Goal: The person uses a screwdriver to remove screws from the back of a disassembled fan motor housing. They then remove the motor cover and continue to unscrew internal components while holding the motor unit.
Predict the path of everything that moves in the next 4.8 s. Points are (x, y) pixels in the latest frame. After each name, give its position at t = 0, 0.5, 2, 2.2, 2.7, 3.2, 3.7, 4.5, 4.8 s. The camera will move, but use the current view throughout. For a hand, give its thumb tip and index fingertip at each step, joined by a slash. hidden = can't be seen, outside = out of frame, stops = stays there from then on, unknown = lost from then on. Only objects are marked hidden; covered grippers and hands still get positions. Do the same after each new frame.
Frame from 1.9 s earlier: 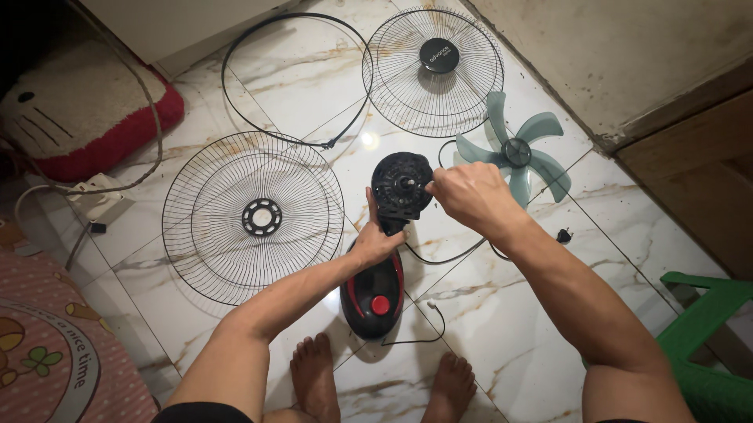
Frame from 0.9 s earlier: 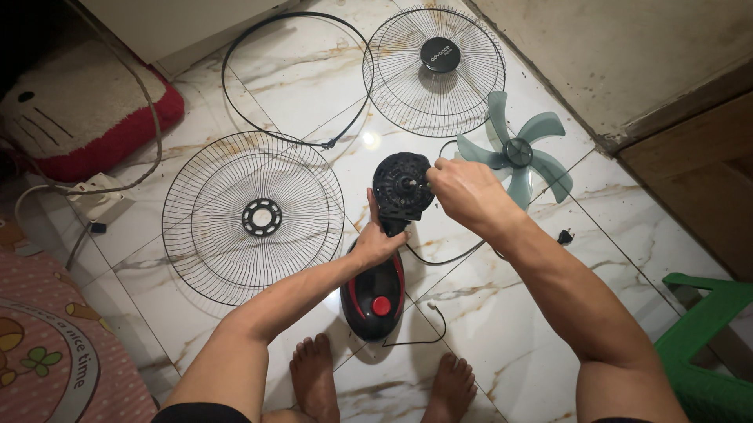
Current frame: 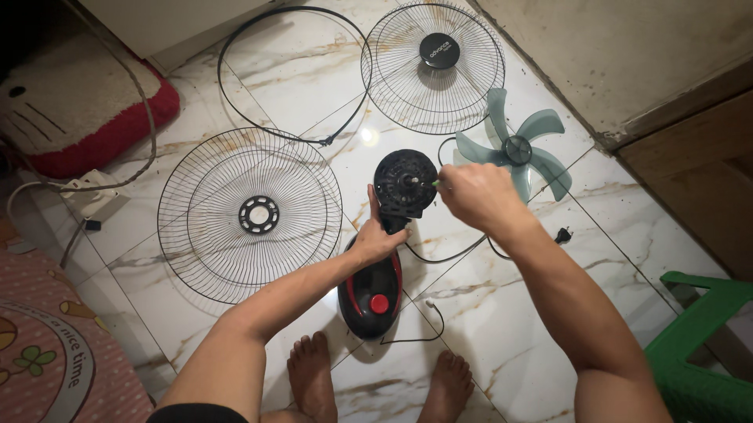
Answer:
green-handled screwdriver: (438, 183) (470, 206) (456, 224) (456, 224) (456, 224) (456, 224) (456, 224) (456, 222) (471, 207)
left hand: (406, 233)/(362, 186) (403, 235)/(359, 187) (401, 240)/(381, 195) (399, 240)/(368, 183) (401, 240)/(369, 185) (401, 241)/(369, 186) (401, 242)/(369, 186) (399, 239)/(396, 216) (403, 239)/(400, 214)
right hand: (438, 185)/(448, 182) (476, 213)/(474, 203) (454, 183)/(454, 179) (455, 172)/(456, 167) (421, 177)/(419, 169) (414, 178)/(417, 171) (414, 176)/(416, 171) (456, 231)/(466, 218) (465, 215)/(472, 208)

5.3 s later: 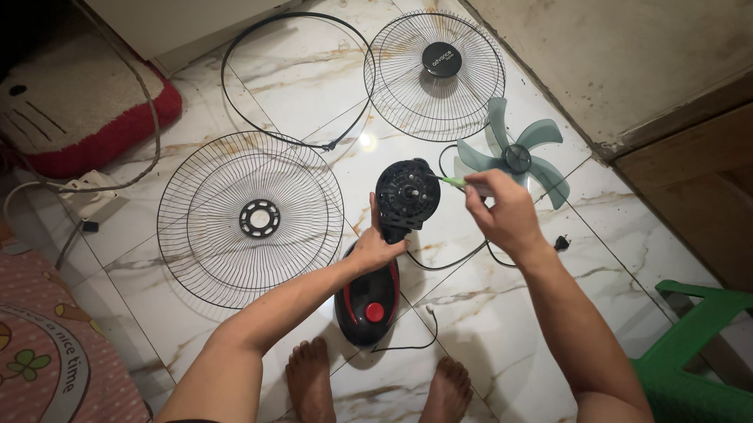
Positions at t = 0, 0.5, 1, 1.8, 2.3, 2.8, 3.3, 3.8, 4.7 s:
green-handled screwdriver: (456, 182) (444, 186) (442, 186) (432, 174) (425, 166) (424, 169) (423, 171) (429, 168) hidden
left hand: (405, 244)/(365, 193) (404, 244)/(389, 208) (406, 246)/(397, 217) (407, 248)/(368, 195) stops
right hand: (466, 188)/(468, 177) (454, 194)/(456, 183) (451, 194)/(451, 183) (410, 169)/(425, 162) (416, 160)/(436, 150) (416, 160)/(421, 145) (419, 158)/(441, 154) (432, 167)/(444, 153) (416, 164)/(443, 162)

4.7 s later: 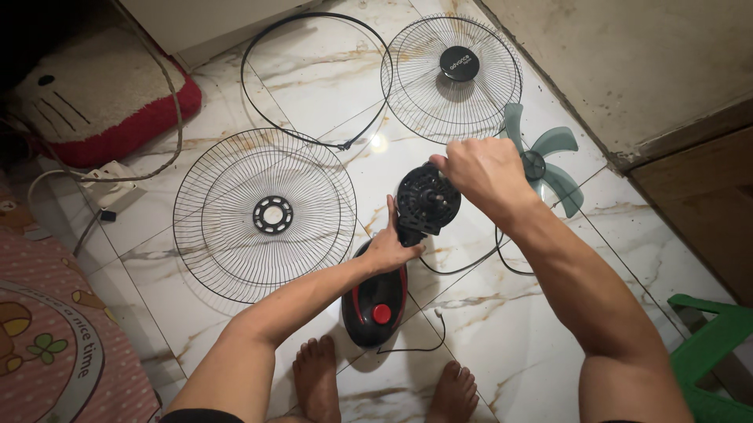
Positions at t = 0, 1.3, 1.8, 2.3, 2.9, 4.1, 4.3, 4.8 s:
black and red fan body with motor: (409, 235) (407, 237) (413, 239) (411, 239) (413, 238) (394, 223) (391, 217) (403, 222)
left hand: (420, 249)/(382, 195) (421, 249)/(375, 198) (423, 249)/(382, 197) (420, 253)/(381, 199) (420, 252)/(383, 200) (406, 235)/(365, 186) (404, 228)/(358, 184) (411, 234)/(371, 185)
right hand: (432, 165)/(459, 164) (450, 179)/(446, 173) (460, 183)/(458, 183) (459, 177)/(448, 179) (444, 178)/(455, 176) (462, 240)/(466, 231) (457, 230)/(462, 219) (421, 226)/(421, 226)

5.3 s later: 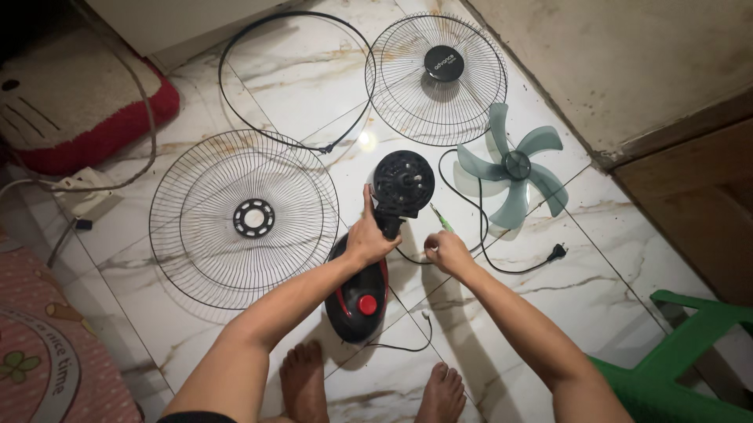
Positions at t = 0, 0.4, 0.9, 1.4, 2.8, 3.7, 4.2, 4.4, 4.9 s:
green-handled screwdriver: (445, 222) (445, 222) (445, 222) (445, 222) (445, 222) (457, 227) (456, 172) (422, 180) (413, 178)
right hand: (426, 252)/(426, 249) (427, 258)/(422, 250) (408, 174)/(402, 169) (396, 171)/(396, 173) (408, 155)/(401, 157) (462, 235)/(468, 222) (464, 180)/(466, 168) (430, 185)/(433, 172) (421, 183)/(424, 174)

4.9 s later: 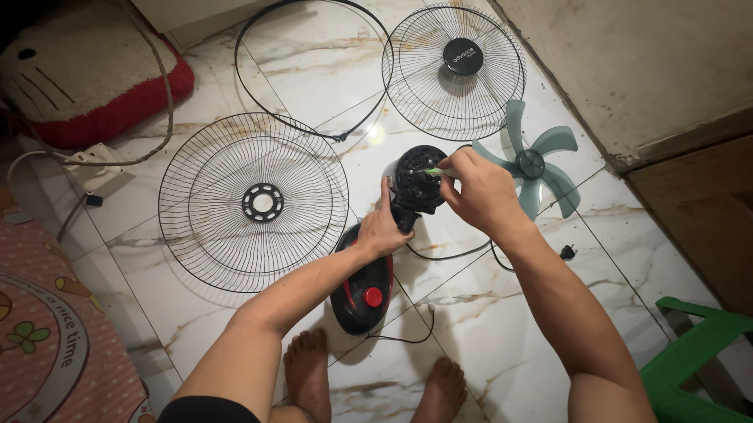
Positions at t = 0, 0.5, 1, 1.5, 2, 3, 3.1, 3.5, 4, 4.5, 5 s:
right hand: (443, 178)/(448, 168) (442, 178)/(442, 168) (439, 178)/(438, 170) (440, 176)/(445, 166) (444, 173)/(449, 162) (441, 172)/(446, 162) (440, 174)/(444, 162) (440, 173)/(429, 166) (434, 157)/(450, 147) (431, 162)/(444, 149) (432, 164)/(443, 151)

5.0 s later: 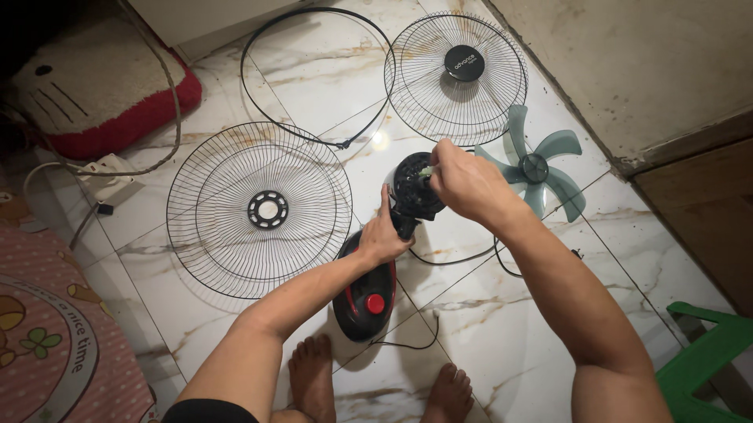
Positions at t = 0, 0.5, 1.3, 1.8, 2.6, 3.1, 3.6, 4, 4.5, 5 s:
right hand: (431, 170)/(441, 157) (433, 177)/(444, 164) (433, 174)/(428, 169) (420, 172)/(442, 174) (426, 170)/(425, 166) (422, 171)/(428, 163) (418, 178)/(417, 173) (422, 171)/(421, 172) (415, 171)/(421, 170) (417, 171)/(420, 162)

